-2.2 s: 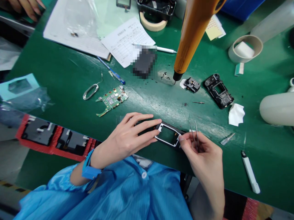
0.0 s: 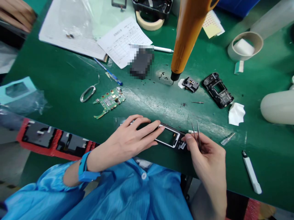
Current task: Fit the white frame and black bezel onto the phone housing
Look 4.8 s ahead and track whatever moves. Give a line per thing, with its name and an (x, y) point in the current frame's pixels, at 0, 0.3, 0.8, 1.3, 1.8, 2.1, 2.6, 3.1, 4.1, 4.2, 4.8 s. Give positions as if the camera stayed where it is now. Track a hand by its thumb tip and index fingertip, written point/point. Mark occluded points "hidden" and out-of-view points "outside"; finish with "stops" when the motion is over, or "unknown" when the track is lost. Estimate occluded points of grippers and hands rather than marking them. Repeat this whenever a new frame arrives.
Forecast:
metal tweezers: (197, 134) (200, 137) (200, 139) (201, 141) (200, 140) (199, 142) stops
left hand: (154, 137)/(162, 127) (155, 137)/(164, 129) (155, 138)/(170, 130) (162, 146)/(175, 132) (162, 144)/(176, 133) (166, 145)/(177, 133) (164, 147)/(177, 134) (160, 148)/(176, 135) (157, 142)/(174, 141) (157, 142)/(174, 142) (155, 139)/(175, 144)
right hand: (187, 133)/(185, 145) (187, 135)/(188, 143) (185, 137)/(187, 141) (186, 138)/(187, 143) stops

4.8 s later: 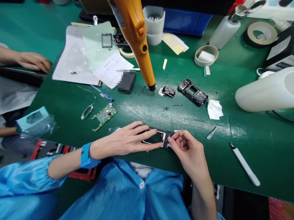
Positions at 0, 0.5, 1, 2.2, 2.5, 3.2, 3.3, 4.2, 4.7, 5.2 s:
metal tweezers: (182, 138) (182, 138) (182, 137) (161, 140) (154, 133) (152, 131) (152, 130) (159, 138) (161, 141) (160, 141)
left hand: (145, 142)/(162, 143) (141, 138)/(161, 144) (141, 137)/(161, 143) (144, 140)/(153, 124) (144, 135)/(154, 119) (142, 132)/(154, 116) (142, 132)/(154, 116) (140, 132)/(157, 128) stops
right hand: (170, 137)/(173, 141) (171, 137)/(173, 141) (169, 136)/(172, 141) (159, 138)/(162, 141) (150, 133)/(154, 135) (148, 130)/(152, 132) (148, 130)/(151, 132) (153, 138)/(159, 141) (155, 141)/(162, 145) (154, 141)/(161, 144)

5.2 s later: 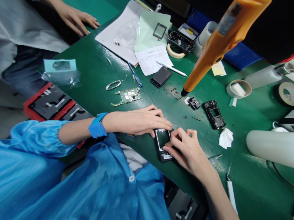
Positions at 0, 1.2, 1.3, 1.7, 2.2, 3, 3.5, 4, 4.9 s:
black phone front housing: (164, 143) (164, 143) (164, 143) (164, 143) (163, 143) (163, 139) (160, 131) stops
thin white rectangular frame: (163, 139) (163, 140) (164, 140) (164, 140) (164, 140) (163, 139) (162, 131) stops
metal tweezers: (171, 145) (170, 144) (170, 145) (170, 147) (171, 148) (171, 141) (170, 130) (170, 128) (170, 132)
left hand: (155, 129)/(171, 133) (154, 128)/(170, 136) (155, 127)/(170, 136) (155, 127)/(171, 137) (156, 129)/(170, 137) (157, 136)/(171, 129) (160, 139)/(165, 116) (159, 135)/(166, 117) (160, 135)/(164, 120)
right hand: (167, 143)/(170, 148) (165, 144)/(168, 147) (165, 144)/(168, 148) (166, 146)/(170, 150) (167, 145)/(174, 153) (170, 139)/(169, 141) (171, 130)/(169, 132) (168, 129)/(165, 132) (168, 132)/(166, 137)

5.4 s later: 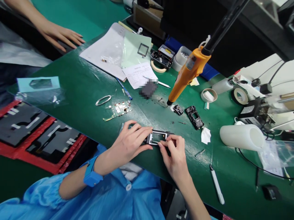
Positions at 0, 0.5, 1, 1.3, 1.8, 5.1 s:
metal tweezers: (163, 142) (190, 153) (182, 152) stops
left hand: (152, 142)/(152, 132) (150, 142)/(154, 134) (151, 144)/(161, 133) (152, 145)/(163, 133) (154, 144)/(164, 133) unknown
right hand: (164, 141)/(162, 144) (184, 151)/(181, 144) (172, 144)/(172, 137) stops

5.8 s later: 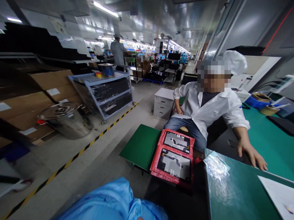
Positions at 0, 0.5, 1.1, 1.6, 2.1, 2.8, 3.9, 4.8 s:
black phone front housing: hidden outside outside outside outside outside outside (184, 207)

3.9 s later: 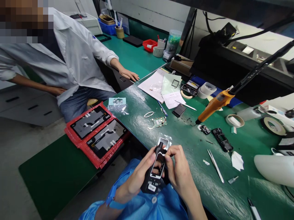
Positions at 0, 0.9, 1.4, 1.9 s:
black phone front housing: (156, 169) (114, 153) (100, 163) (160, 159)
thin white rectangular frame: (158, 165) (124, 132) (123, 116) (121, 103)
left hand: (155, 152)/(165, 149) (105, 140)/(116, 131) (90, 149)/(103, 140) (155, 139)/(161, 134)
right hand: (169, 153)/(166, 158) (131, 121)/(131, 122) (125, 102)/(125, 98) (149, 183)/(177, 140)

